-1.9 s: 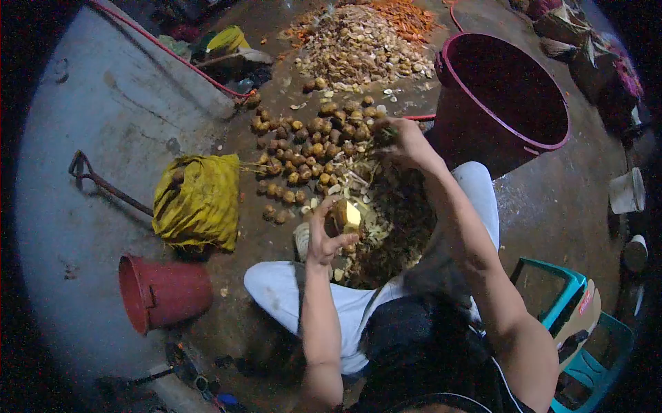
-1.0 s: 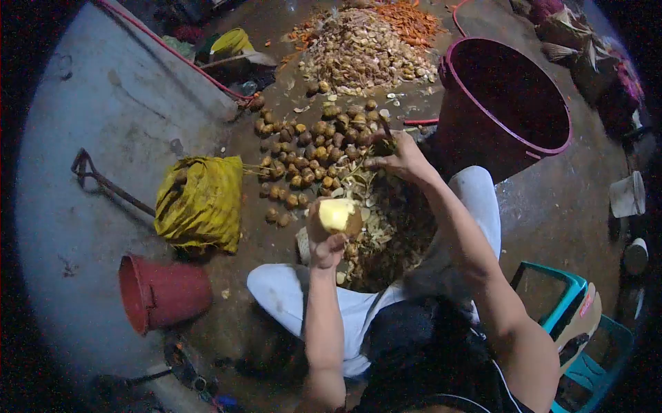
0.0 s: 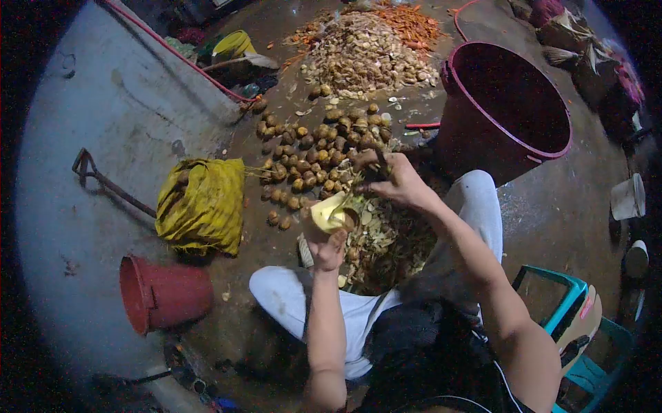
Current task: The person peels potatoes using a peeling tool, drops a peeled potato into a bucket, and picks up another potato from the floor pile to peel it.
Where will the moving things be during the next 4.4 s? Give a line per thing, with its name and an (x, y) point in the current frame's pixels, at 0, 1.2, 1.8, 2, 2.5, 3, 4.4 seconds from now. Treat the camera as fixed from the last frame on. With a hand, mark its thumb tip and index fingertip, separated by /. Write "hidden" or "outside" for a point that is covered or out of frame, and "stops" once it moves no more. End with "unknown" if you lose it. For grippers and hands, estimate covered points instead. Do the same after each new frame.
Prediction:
green Y-shaped peeler: (351, 191) (356, 168) (343, 192) (360, 166) (350, 187) (358, 173) (356, 190)
small knife with pale green handle: (382, 161) (384, 143) (377, 165) (393, 135) (380, 168) (393, 139) (387, 161)
left hand: (344, 232)/(319, 202) (324, 241)/(311, 206) (324, 236)/(309, 204) (311, 232)/(312, 199) (329, 232)/(314, 214) (322, 233)/(314, 206) (335, 240)/(331, 196)
right hand: (365, 184)/(360, 162) (365, 176)/(364, 155) (365, 191)/(357, 164) (374, 165)/(371, 148) (368, 176)/(363, 157) (371, 165)/(373, 148) (371, 189)/(361, 163)

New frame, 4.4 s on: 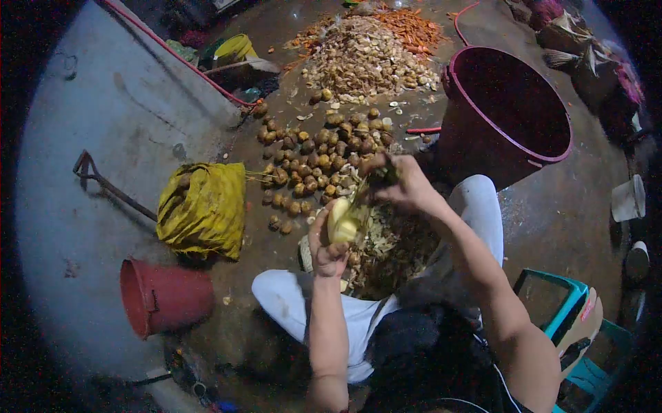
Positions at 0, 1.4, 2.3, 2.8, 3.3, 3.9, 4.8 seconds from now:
large oval potato: (343, 221) (324, 223) (317, 223) (320, 223) (323, 225) (322, 222) (315, 211)
green Y-shaped peeler: (359, 196) (354, 194) (345, 196) (343, 205) (355, 185) (346, 201) (363, 170)
small knife with pale green handle: (390, 167) (385, 174) (387, 173) (381, 176) (391, 149) (385, 175) (405, 148)
left hand: (338, 246)/(334, 202) (331, 245)/(306, 213) (300, 246)/(308, 213) (322, 243)/(310, 215) (331, 246)/(305, 214) (318, 245)/(307, 209) (298, 211)/(308, 189)
right hand: (374, 195)/(364, 169) (369, 185)/(367, 167) (355, 186)/(362, 173) (354, 201)/(355, 180) (366, 178)/(371, 162) (362, 194)/(364, 174) (374, 162)/(380, 148)

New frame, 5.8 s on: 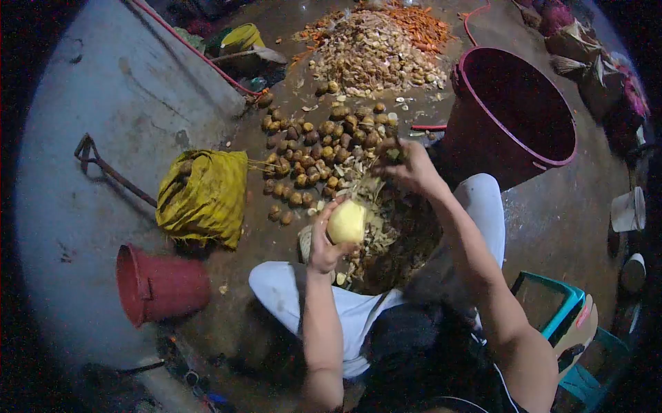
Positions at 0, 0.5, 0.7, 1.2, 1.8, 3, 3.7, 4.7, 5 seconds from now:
large oval potato: (346, 223) (339, 214) (339, 214) (326, 202) (342, 209) (325, 192) (353, 220) (338, 206) (344, 207)
green Y-shaped peeler: (373, 171) (363, 187) (377, 164) (377, 165) (364, 187) (379, 170) (371, 189) (385, 169) (386, 168)
small knife with pale green handle: (398, 147) (394, 154) (406, 136) (409, 138) (401, 165) (405, 136) (399, 151) (418, 130) (419, 130)
left hand: (360, 245)/(343, 197) (336, 234)/(335, 194) (323, 237)/(339, 198) (319, 221)/(324, 193) (347, 222)/(330, 195) (322, 221)/(314, 182) (359, 244)/(352, 196) (307, 207)/(344, 190) (314, 205)/(352, 192)
right hand: (376, 167)/(381, 151) (375, 176)/(372, 164) (388, 158)/(387, 146) (388, 156)/(391, 144) (378, 172)/(381, 156) (394, 165)/(392, 139) (375, 182)/(380, 160) (389, 158)/(396, 143) (392, 158)/(398, 144)

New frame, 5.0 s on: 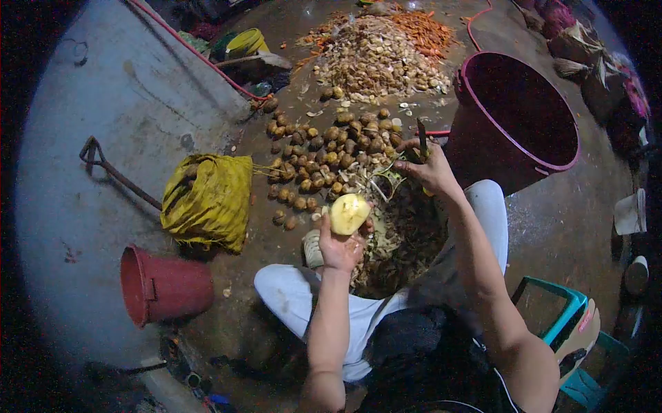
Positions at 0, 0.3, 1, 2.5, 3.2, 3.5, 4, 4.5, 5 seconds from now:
large oval potato: (349, 214) (364, 217) (391, 197) (346, 209) (358, 220) (359, 220) (360, 222) stops
green Y-shaped peeler: (390, 176) (407, 173) (457, 180) hidden (396, 190) (393, 190) (392, 195) (383, 202) (377, 210)
small knife with pale green handle: (422, 137) (441, 138) (484, 159) (378, 199) (437, 158) (436, 158) (431, 163) (413, 177) (403, 187)
left hand: (319, 211)/(356, 199) (360, 216)/(366, 201) (389, 195)/(386, 181) (357, 230)/(330, 192) (360, 245)/(350, 197) (353, 237)/(357, 197) (340, 212)/(359, 200) (338, 209)/(363, 202) (341, 210)/(361, 207)
right hand: (396, 165)/(402, 152) (415, 162)/(420, 148) (470, 170)/(473, 158) (385, 211)/(380, 193) (405, 175)/(407, 165) (405, 173)/(406, 164) (406, 180)/(406, 167) (402, 193)/(391, 175) (400, 185)/(387, 179)

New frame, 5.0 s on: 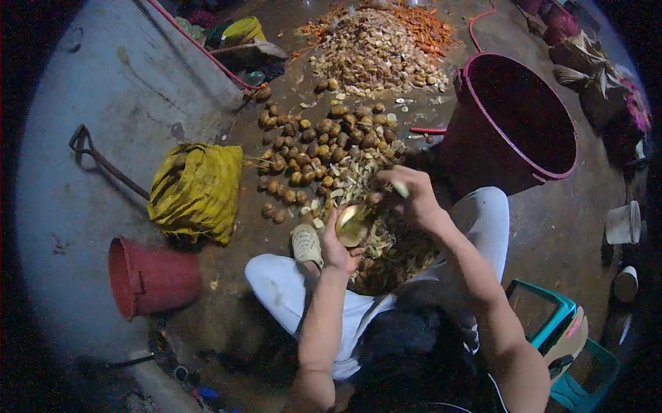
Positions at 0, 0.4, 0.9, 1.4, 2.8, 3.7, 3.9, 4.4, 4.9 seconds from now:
large oval potato: (353, 224) (345, 225) (344, 223) (344, 221) (350, 218) (427, 176) (496, 117) hidden hidden
green Y-shaped peeler: (369, 210) (378, 184) (378, 180) (366, 212) (395, 177) (496, 154) (526, 172) (509, 170) (441, 161)
small knife with pale green handle: (397, 187) (425, 153) (422, 152) (384, 193) (444, 156) (534, 157) (543, 154) (532, 149) (469, 138)
left hand: (331, 208)/(353, 205) (320, 211)/(348, 203) (321, 210)/(346, 203) (322, 207)/(340, 199) (328, 213)/(358, 198) (422, 169)/(425, 156) (501, 127)/(501, 104) (501, 140)/(505, 135) (349, 140)/(345, 135)
right hand: (394, 185)/(381, 178) (400, 166)/(399, 158) (401, 170)/(398, 151) (385, 199)/(371, 179) (415, 168)/(415, 152) (508, 146)/(510, 138) (546, 150)/(543, 140) (529, 145)/(528, 137) (454, 150)/(457, 140)

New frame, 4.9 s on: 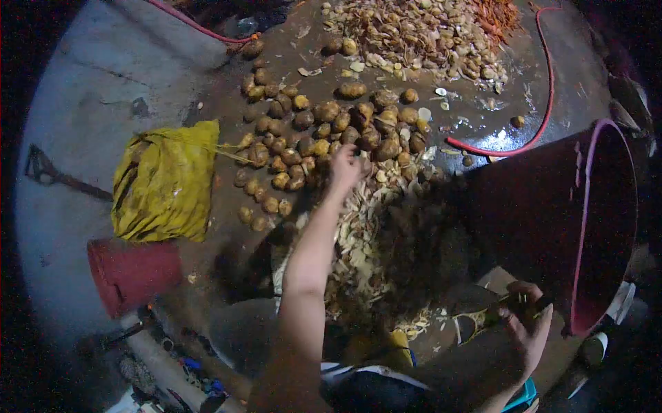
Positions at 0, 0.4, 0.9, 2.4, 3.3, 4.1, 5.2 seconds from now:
green Y-shaped peeler: (484, 318) (476, 273) (485, 265) hidden hidden hidden hidden
small knife with pale green handle: (538, 306) (535, 260) (538, 260) (393, 324) (334, 370) (358, 362) (348, 410)
oblong brown potato: (353, 90) (353, 90) (352, 90) (322, 412) (322, 377) (304, 409) outside
left hand: (358, 156)/(353, 145) (338, 105)/(334, 92) (357, 101)/(351, 84) outside/(317, 397) (326, 390)/(310, 358) outside/(295, 381) outside/(313, 389)
right hand: (509, 312)/(522, 290) (515, 260)/(524, 248) (523, 253)/(530, 241) (408, 336)/(409, 328) (359, 377)/(354, 367) (361, 382)/(370, 363) outside/(351, 402)

